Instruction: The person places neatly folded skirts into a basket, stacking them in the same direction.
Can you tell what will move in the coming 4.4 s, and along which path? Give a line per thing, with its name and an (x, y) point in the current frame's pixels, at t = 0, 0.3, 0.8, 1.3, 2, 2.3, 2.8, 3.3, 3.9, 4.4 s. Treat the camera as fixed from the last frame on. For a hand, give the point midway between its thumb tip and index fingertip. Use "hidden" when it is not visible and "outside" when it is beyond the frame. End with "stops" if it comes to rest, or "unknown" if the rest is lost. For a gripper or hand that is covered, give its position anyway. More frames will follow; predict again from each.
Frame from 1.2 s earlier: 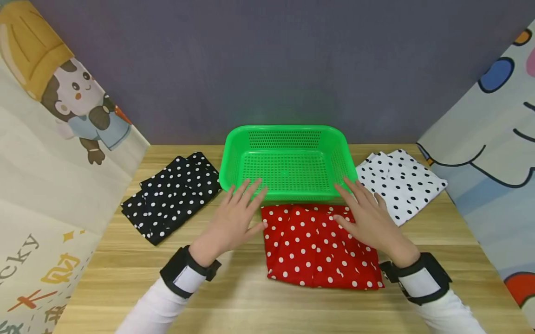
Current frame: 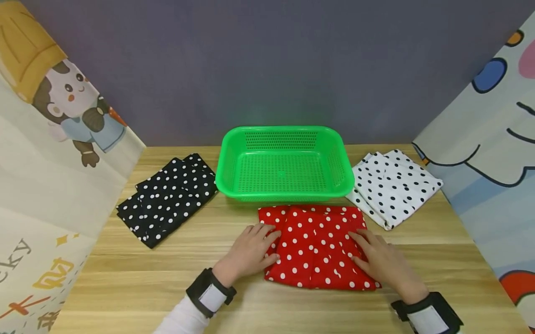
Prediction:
red polka-dot folded skirt: (317, 247) (315, 247) (304, 248) (291, 247) (283, 247) stops
left hand: (281, 247) (280, 250) (268, 252) (254, 252) (247, 252) (247, 247) (245, 238) (243, 240) (245, 241) (247, 243)
right hand: (355, 249) (353, 251) (341, 250) (327, 249) (320, 248) (322, 240) (328, 231) stops

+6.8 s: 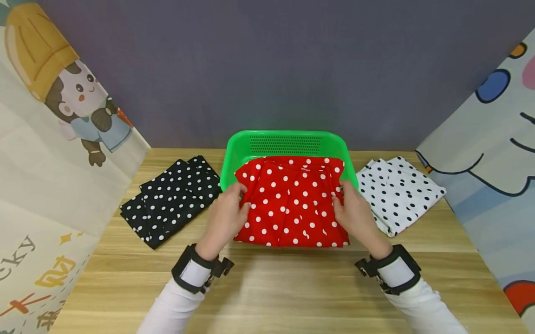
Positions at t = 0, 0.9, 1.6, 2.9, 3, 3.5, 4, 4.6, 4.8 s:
red polka-dot folded skirt: (290, 201) (290, 170) (289, 156) (288, 165) (288, 167) (289, 169) (289, 172) stops
left hand: (249, 198) (250, 165) (250, 151) (255, 160) (255, 162) (258, 163) (258, 165) stops
right hand: (338, 193) (337, 158) (332, 143) (321, 154) (321, 156) (318, 158) (313, 160) (316, 167) (316, 166)

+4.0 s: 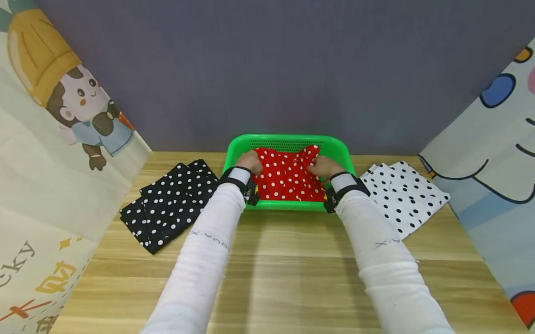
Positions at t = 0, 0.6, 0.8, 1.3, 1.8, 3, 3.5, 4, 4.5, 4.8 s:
left hand: (258, 170) (259, 172) (258, 174) (256, 172) (252, 182) (226, 229) (212, 225) (198, 207) (189, 199) (189, 200)
right hand: (314, 164) (317, 171) (317, 170) (323, 173) (323, 185) (332, 227) (318, 237) (309, 241) stops

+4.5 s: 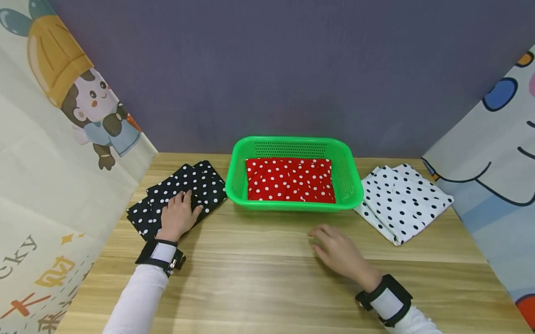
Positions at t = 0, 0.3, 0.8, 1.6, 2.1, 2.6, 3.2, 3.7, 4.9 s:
black polka-dot folded skirt: (177, 204) (177, 204) (179, 210) (181, 229) (188, 240) (194, 252) (210, 258) (228, 257) (266, 256)
left hand: (194, 199) (195, 200) (196, 212) (195, 237) (200, 252) (206, 267) (221, 275) (239, 274) (232, 261)
right hand: (314, 243) (314, 241) (309, 246) (293, 254) (282, 258) (264, 262) (255, 268) (265, 268) (304, 265)

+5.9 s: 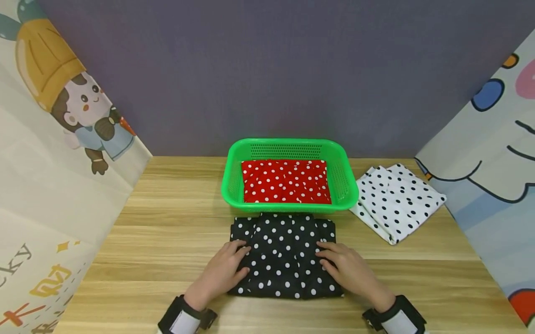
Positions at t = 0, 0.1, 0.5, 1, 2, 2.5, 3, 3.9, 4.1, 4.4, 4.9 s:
black polka-dot folded skirt: (284, 255) (284, 255) (284, 255) (284, 255) (285, 255) (284, 255) (285, 257) (288, 252) (288, 246) (288, 236) (289, 220)
left hand: (252, 261) (252, 261) (249, 254) (246, 241) (243, 243) (245, 246) (246, 246) (244, 246) (244, 240) (245, 229) (246, 212)
right hand: (322, 261) (321, 261) (324, 249) (328, 238) (331, 240) (329, 240) (329, 240) (337, 238) (337, 232) (337, 222) (337, 204)

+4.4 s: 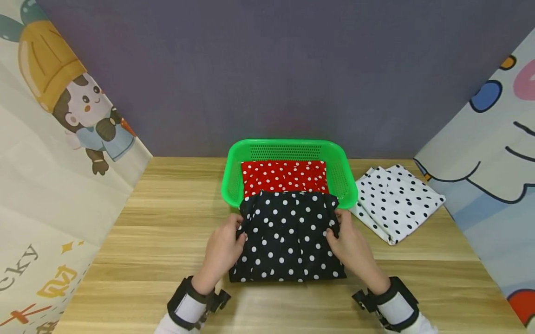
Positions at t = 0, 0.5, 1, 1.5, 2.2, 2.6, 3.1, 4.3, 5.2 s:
black polka-dot folded skirt: (288, 236) (288, 220) (288, 207) (289, 195) (288, 178) (290, 170) (289, 167) (289, 181) (286, 181)
left hand: (245, 228) (246, 212) (246, 198) (249, 184) (249, 166) (251, 158) (253, 155) (256, 165) (255, 172)
right hand: (336, 222) (336, 204) (335, 191) (335, 179) (333, 159) (334, 153) (331, 150) (318, 160) (315, 167)

